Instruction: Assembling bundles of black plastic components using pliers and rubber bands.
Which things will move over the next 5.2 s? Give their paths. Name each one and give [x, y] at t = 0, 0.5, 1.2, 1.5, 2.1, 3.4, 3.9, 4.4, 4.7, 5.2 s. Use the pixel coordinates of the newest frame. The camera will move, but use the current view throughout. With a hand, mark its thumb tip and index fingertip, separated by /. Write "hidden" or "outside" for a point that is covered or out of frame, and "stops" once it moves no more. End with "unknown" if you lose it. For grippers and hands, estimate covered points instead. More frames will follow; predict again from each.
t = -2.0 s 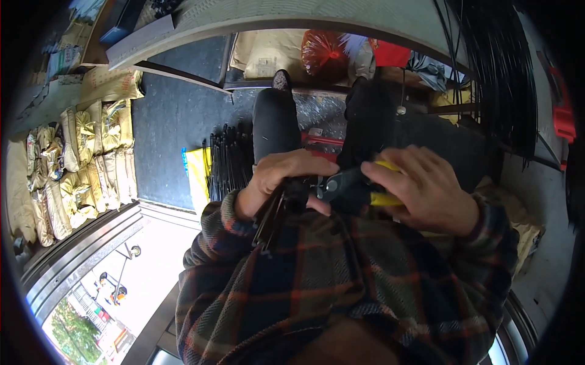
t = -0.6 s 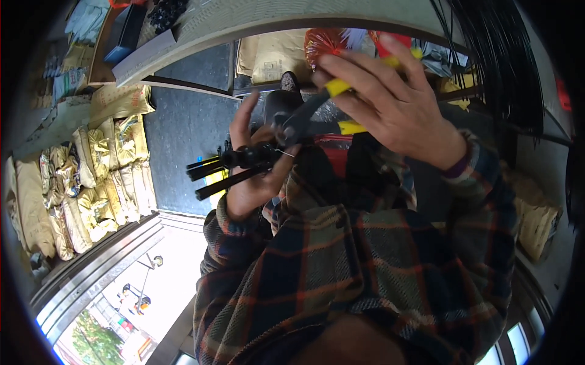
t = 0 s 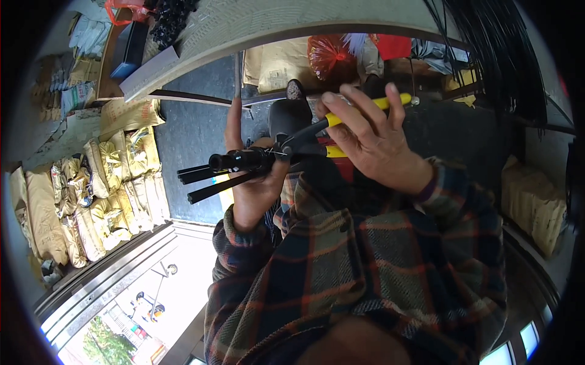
yellow-handled end-cutting pliers: [329, 135] [351, 168] [327, 124] [317, 131] [246, 170] outside outside [169, 78] [201, 148] [265, 144]
wired black umbrella rib assembly: [239, 168] [243, 192] [244, 165] [241, 153] [218, 121] [253, 134] [243, 128] [207, 140] [232, 172] [246, 181]
left hand: [285, 150]/[230, 106] [302, 200]/[297, 148] [292, 165]/[279, 126] [243, 149]/[275, 119] [207, 125]/[253, 105] [243, 131]/[274, 112] [237, 126]/[265, 110] [200, 141]/[242, 106] [227, 175]/[265, 133] [250, 190]/[282, 145]
right hand: [332, 135]/[328, 119] [369, 201]/[349, 144] [365, 122]/[351, 109] [354, 130]/[340, 121] [307, 169]/[303, 173] outside outside [251, 117]/[244, 108] [277, 156]/[256, 136] [294, 170]/[284, 159]

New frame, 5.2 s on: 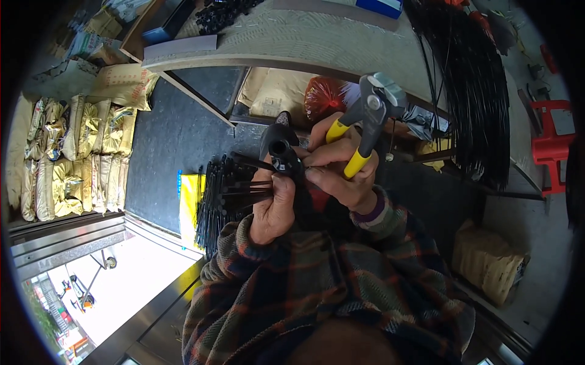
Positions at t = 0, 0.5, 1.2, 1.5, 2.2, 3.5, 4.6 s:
yellow-handled end-cutting pliers: [360, 132] [359, 140] [329, 154] [325, 139] [334, 170] [367, 41] [367, 41]
wired black umbrella rib assembly: [271, 173] [266, 174] [247, 161] [244, 163] [241, 175] [264, 128] [332, 142]
left hand: [283, 177]/[303, 156] [271, 176]/[295, 155] [255, 161]/[282, 149] [252, 160]/[280, 141] [251, 173]/[284, 148] [191, 118]/[213, 102] [328, 153]/[326, 130]
right hand: [311, 177]/[310, 164] [300, 173]/[304, 164] [352, 157]/[343, 148] [344, 135]/[336, 118] [342, 172]/[333, 163] [354, 143]/[354, 129] [322, 156]/[329, 112]

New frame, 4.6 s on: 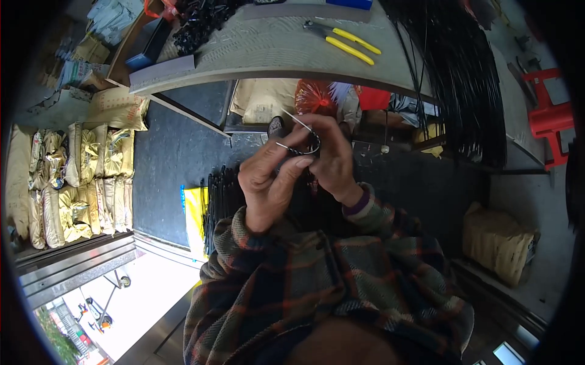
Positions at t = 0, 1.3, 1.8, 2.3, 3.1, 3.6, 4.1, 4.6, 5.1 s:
wired black umbrella rib assembly: [306, 149] [220, 112] [280, 102] [311, 108] [300, 142] [262, 167] [250, 184] [265, 158] [253, 182]
round black plastic hub: hidden [193, 56] [274, 81] [320, 93] [296, 123] [263, 153] [250, 176] [252, 149] [238, 183]
left hand: [304, 159]/[298, 137] [226, 119]/[222, 101] [290, 103]/[280, 83] [310, 115]/[306, 92] [289, 137]/[285, 110] [253, 163]/[263, 142] [242, 188]/[251, 170] [249, 157]/[243, 135] [257, 189]/[243, 155]
right hand: [297, 164]/[301, 119] [196, 62]/[190, 52] [284, 99]/[274, 72] [330, 99]/[320, 83] [305, 151]/[315, 134] [266, 181]/[278, 160] [265, 192]/[267, 167] [261, 161]/[263, 141] [268, 178]/[262, 168]

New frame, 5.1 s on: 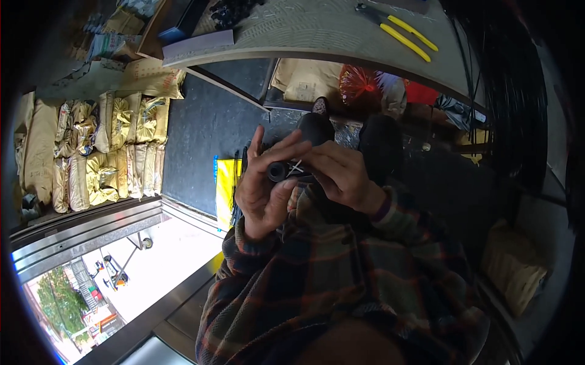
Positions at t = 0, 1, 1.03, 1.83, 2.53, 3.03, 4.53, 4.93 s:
yellow-handled end-cutting pliers: [395, 29] [396, 20] [403, 21] [353, 158] [365, 135] [380, 194] [380, 157] [357, 164]
wired black umbrella rib assembly: [294, 172] [291, 157] [287, 156] [289, 162] [305, 154] [314, 196] [322, 168] [307, 160]
round black plastic hub: [278, 171] [286, 150] [282, 150] [284, 158] [301, 149] [308, 193] [317, 166] [303, 156]
left hand: [298, 181]/[287, 143] [276, 168]/[309, 147] [276, 166]/[308, 147] [293, 162]/[298, 147] [293, 156]/[321, 138] [316, 224]/[337, 161] [340, 196]/[342, 144] [290, 165]/[324, 135]
right hand: [310, 167]/[304, 156] [391, 30]/[408, 24] [396, 34]/[407, 32] [369, 160]/[360, 149] [360, 118]/[364, 124] [398, 227]/[390, 192] [413, 157]/[396, 136] [363, 167]/[359, 155]

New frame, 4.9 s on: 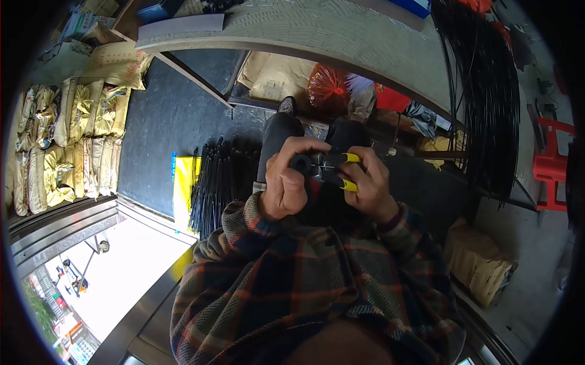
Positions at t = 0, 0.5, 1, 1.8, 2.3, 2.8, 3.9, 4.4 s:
yellow-handled end-cutting pliers: [344, 171] [374, 44] outside [329, 13] [428, 170] [411, 163] [340, 148] [340, 170]
wired black umbrella rib assembly: [305, 169] [290, 139] [296, 126] [294, 102] [327, 172] [304, 174] [271, 161] [272, 165]
round black plastic hub: [301, 164] [287, 136] [293, 124] [291, 95] [323, 165] [299, 166] [266, 155] [267, 158]
left hand: [292, 175]/[320, 142] [284, 137]/[310, 120] [287, 123]/[317, 117] [266, 84]/[316, 96] [306, 169]/[338, 150] [282, 179]/[318, 148] [242, 167]/[292, 135] [241, 167]/[295, 141]
right hand: [348, 174]/[347, 162] [360, 83]/[355, 82] outside [320, 86]/[317, 88] [344, 167]/[348, 156] [318, 173]/[325, 164] [379, 138]/[376, 119] [371, 170]/[351, 158]

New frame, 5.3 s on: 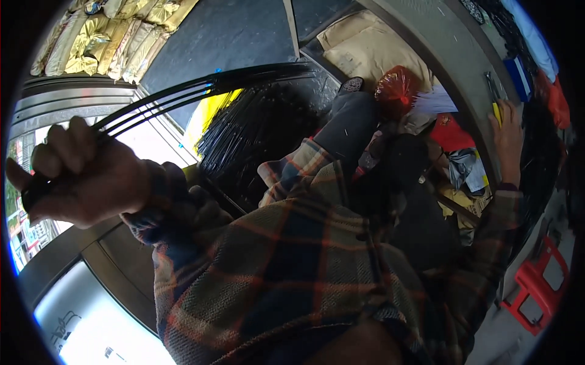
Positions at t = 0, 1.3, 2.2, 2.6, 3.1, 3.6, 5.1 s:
bunch of loose thin black ribs: hidden [542, 152] hidden [527, 110] [528, 113] [529, 120] [429, 63]
left hand: [43, 205]/[34, 130] [293, 126]/[291, 118] [429, 149]/[431, 134] [547, 83]/[544, 86] [545, 101]/[547, 98] [554, 104]/[553, 101] [431, 64]/[469, 43]
right hand: [489, 114]/[495, 101] [540, 146]/[534, 150] unknown

